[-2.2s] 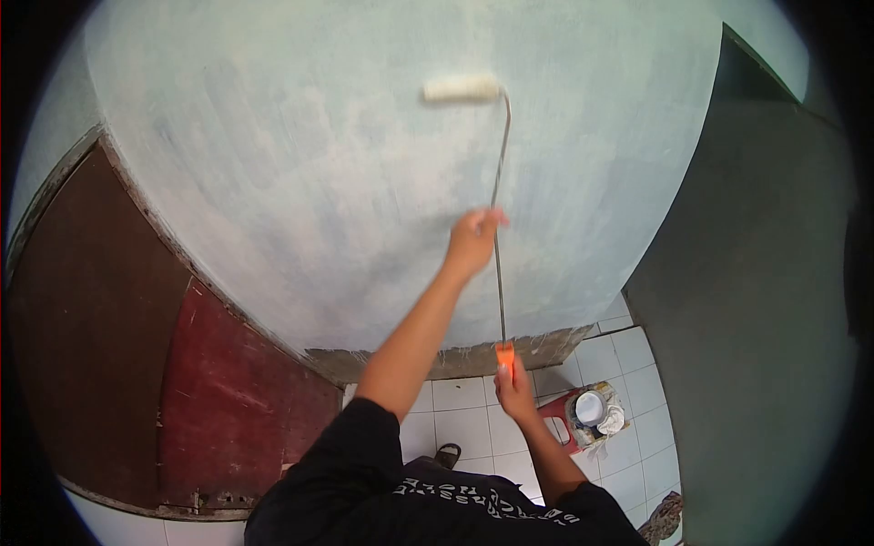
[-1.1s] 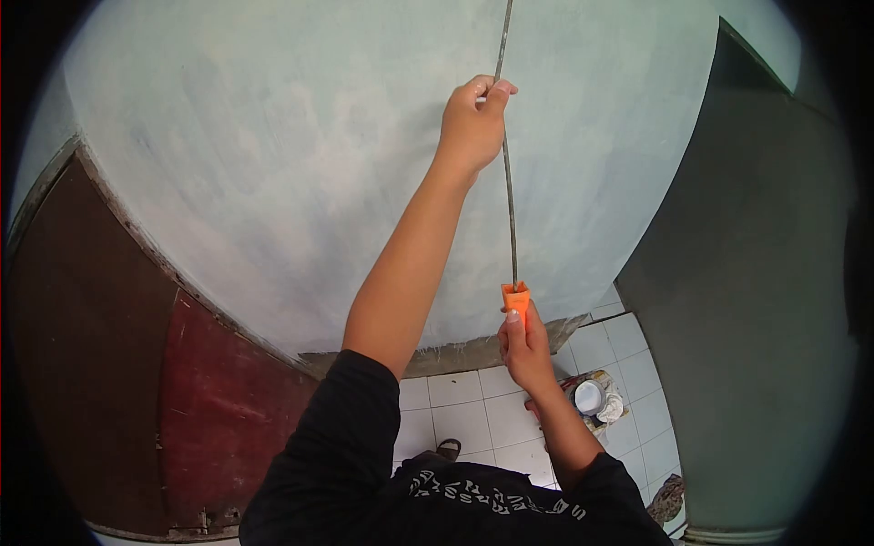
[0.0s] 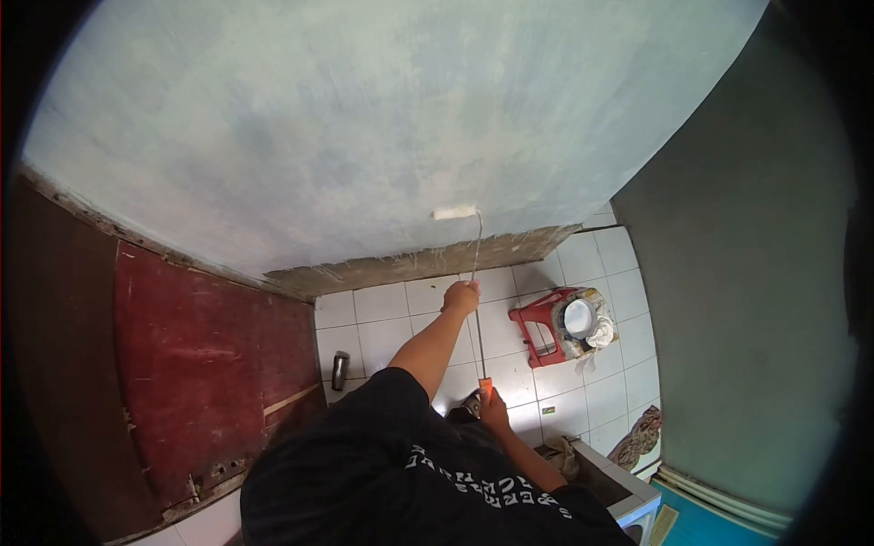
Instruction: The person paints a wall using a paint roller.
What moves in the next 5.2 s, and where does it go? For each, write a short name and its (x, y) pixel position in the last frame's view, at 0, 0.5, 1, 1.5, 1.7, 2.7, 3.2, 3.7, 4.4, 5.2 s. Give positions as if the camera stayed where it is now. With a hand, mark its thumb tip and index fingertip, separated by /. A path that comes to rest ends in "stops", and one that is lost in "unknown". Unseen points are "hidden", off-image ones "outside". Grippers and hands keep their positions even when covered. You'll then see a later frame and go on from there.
paint roller with orange handle: (475, 300) (480, 316) (482, 334) (443, 135) (408, 61) outside (442, 282) (389, 124) (442, 292) (402, 209)
left hand: (478, 280)/(477, 293) (478, 300)/(482, 309) (481, 326)/(487, 330) (446, 97)/(457, 94) (407, 8)/outside outside (446, 269)/(445, 277) (381, 88)/(391, 99) (445, 279)/(440, 280) (397, 179)/(404, 192)
right hand: (482, 387)/(483, 392) (506, 397)/(506, 403) (524, 418)/(524, 421) (476, 325)/(467, 323) (434, 279)/(425, 274) (419, 254)/(407, 232) (454, 373)/(454, 369) (423, 321)/(421, 309) (456, 395)/(455, 400) (409, 356)/(407, 346)

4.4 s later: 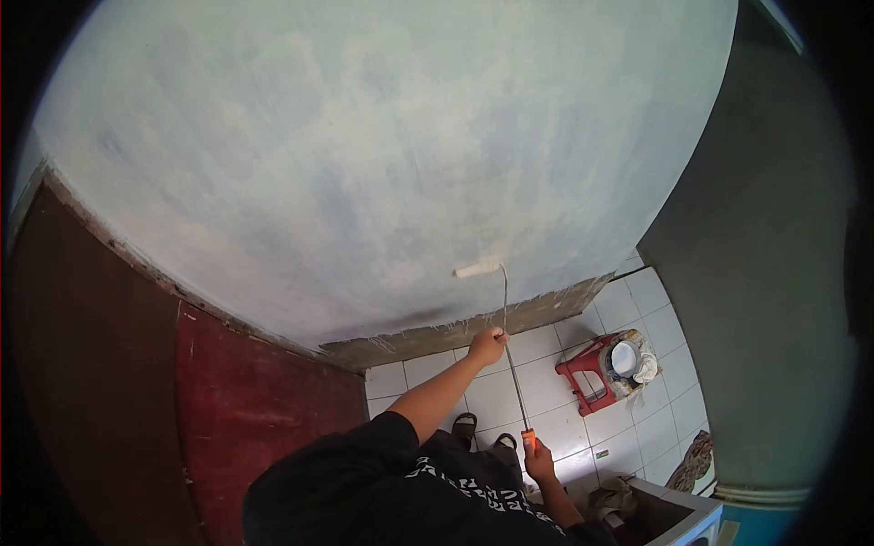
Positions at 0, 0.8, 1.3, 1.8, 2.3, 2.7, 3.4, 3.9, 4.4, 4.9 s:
paint roller with orange handle: (507, 348) (483, 275) (491, 348) (487, 324) (498, 333) (494, 362) (495, 348) (458, 186) (459, 238) (441, 201)
left hand: (509, 336)/(504, 338) (486, 249)/(489, 259) (494, 331)/(489, 349) (486, 299)/(487, 320) (496, 305)/(495, 325) (498, 341)/(497, 357) (494, 328)/(495, 347) (449, 125)/(458, 159) (454, 210)/(458, 225) (428, 164)/(432, 173)
right hand: (527, 440)/(525, 445) (492, 404)/(487, 396) (503, 438)/(499, 440) (501, 422)/(500, 419) (510, 425)/(508, 423) (507, 440)/(506, 439) (512, 436)/(511, 432) (496, 370)/(490, 357) (484, 372)/(481, 360) (477, 354)/(475, 334)

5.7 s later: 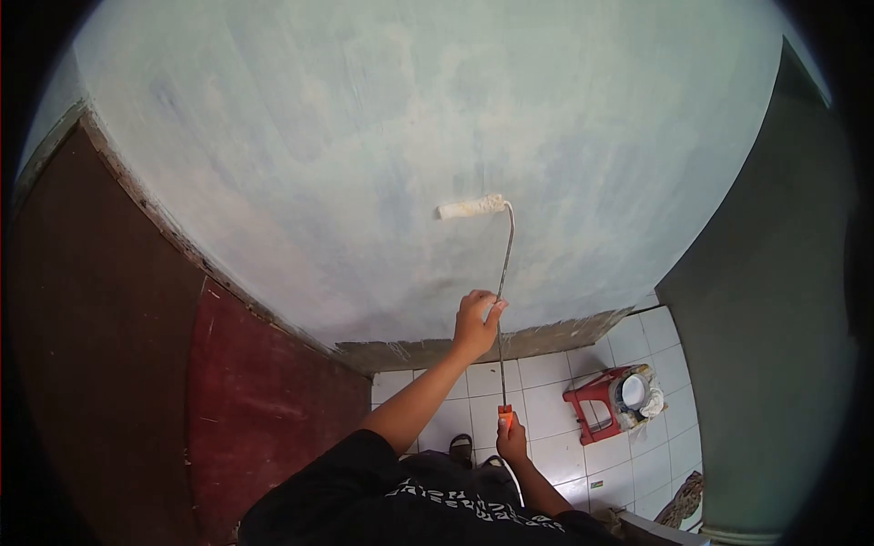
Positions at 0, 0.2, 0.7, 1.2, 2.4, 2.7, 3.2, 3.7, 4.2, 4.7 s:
paint roller with orange handle: (498, 321) (493, 288) (494, 232) (522, 337) (494, 373) (492, 380) (488, 383) (491, 296) (490, 339) (490, 309)
left hand: (504, 306)/(500, 301) (498, 269)/(498, 266) (497, 201)/(497, 201) (524, 321)/(526, 327) (495, 347)/(498, 357) (494, 357)/(497, 368) (488, 359)/(491, 369) (499, 262)/(503, 278) (494, 317)/(496, 332) (497, 283)/(500, 299)
right hand: (503, 420)/(502, 412) (493, 401)/(492, 390) (494, 375)/(492, 361) (542, 429)/(539, 425) (495, 467)/(492, 470) (497, 465)/(496, 465) (494, 468)/(493, 465) (482, 428)/(478, 431) (495, 439)/(493, 440) (487, 424)/(482, 424)

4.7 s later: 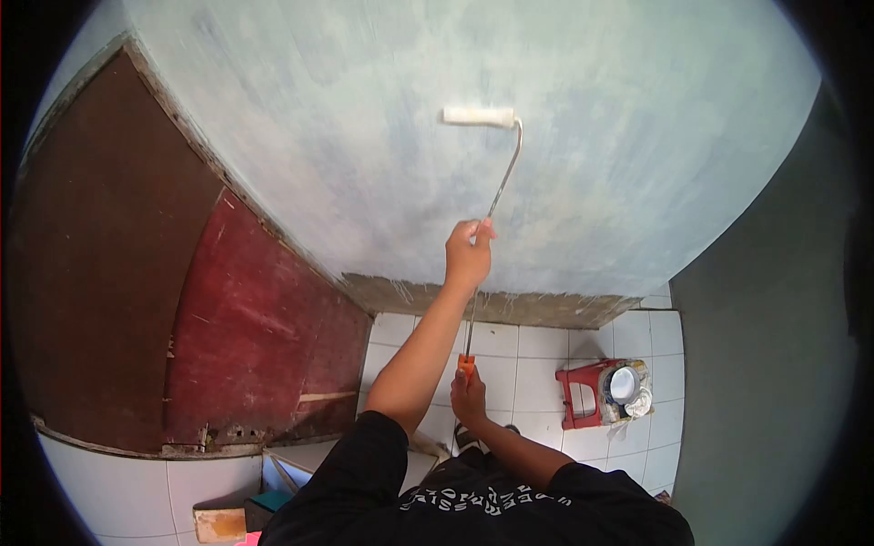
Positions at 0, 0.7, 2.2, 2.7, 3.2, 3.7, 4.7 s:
paint roller with orange handle: (481, 248) (511, 167) outside (565, 98) outside outside hidden
left hand: (487, 220)/(490, 238) (519, 131)/(518, 159) outside (574, 65)/(575, 94) outside outside unknown
right hand: (458, 368)/(455, 369) (485, 337)/(479, 332) (593, 214)/(573, 199) (527, 301)/(530, 281) (580, 229)/(585, 211) (593, 202)/(594, 186) (765, 86)/(723, 92)

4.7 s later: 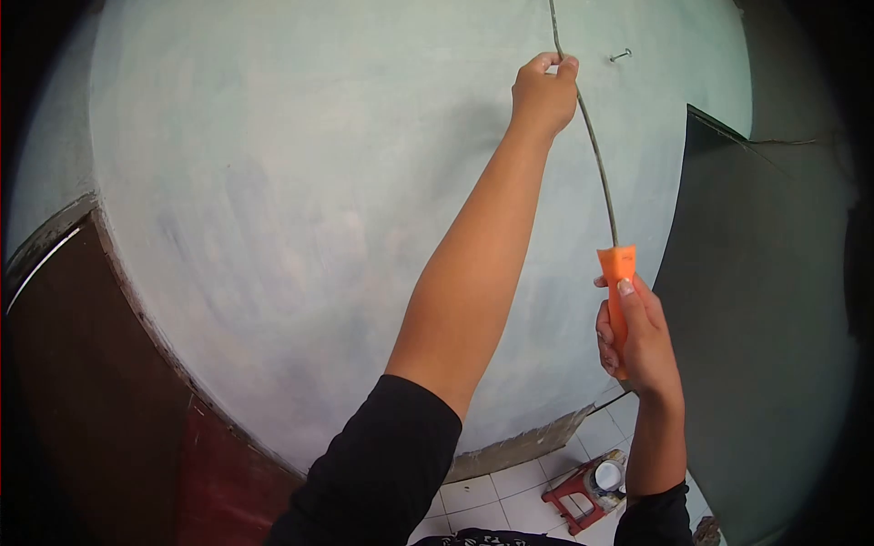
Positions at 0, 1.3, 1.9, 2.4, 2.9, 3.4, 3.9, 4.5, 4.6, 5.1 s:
paint roller with orange handle: (580, 102) (626, 137) (597, 222) (631, 85) (596, 283) (669, 111) (612, 308) (633, 195) (637, 150) (614, 194)
left hand: (577, 63)/(570, 71) (600, 92)/(594, 103) (596, 193)/(592, 199) (619, 57)/(606, 62) (602, 250)/(592, 246) (637, 65)/(602, 40) (614, 299)/(608, 271) (622, 171)/(613, 140) (625, 122)/(606, 92) (612, 178)/(601, 144)
right hand: (626, 277)/(599, 287) (671, 310)/(646, 308) (616, 387)/(593, 379) (677, 212)/(643, 220) (612, 424)/(591, 423) (712, 257)/(693, 260) (625, 419)/(615, 423) (651, 342)/(630, 336) (660, 299)/(637, 293) (624, 339)/(602, 333)

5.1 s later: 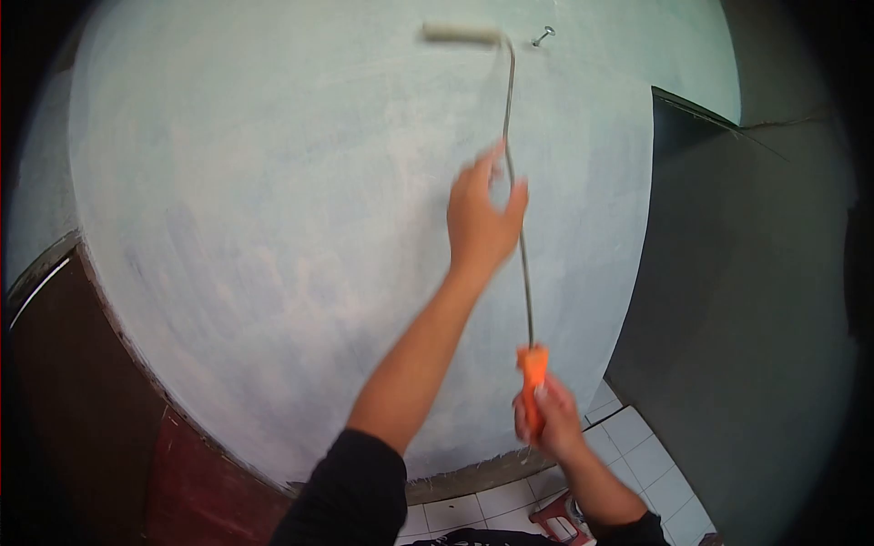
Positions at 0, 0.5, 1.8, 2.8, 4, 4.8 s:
paint roller with orange handle: (519, 205) (527, 170) (582, 74) (609, 67) (629, 189) (636, 155)
left hand: (518, 186)/(499, 145) (526, 143)/(510, 106) (557, 34)/(532, 12) (585, 32)/(546, 10) (623, 171)/(601, 141) (623, 133)/(601, 107)
right hand: (541, 383)/(518, 373) (545, 342)/(517, 336) (630, 220)/(606, 227) (670, 210)/(642, 205) (661, 343)/(640, 335) (667, 307)/(646, 305)

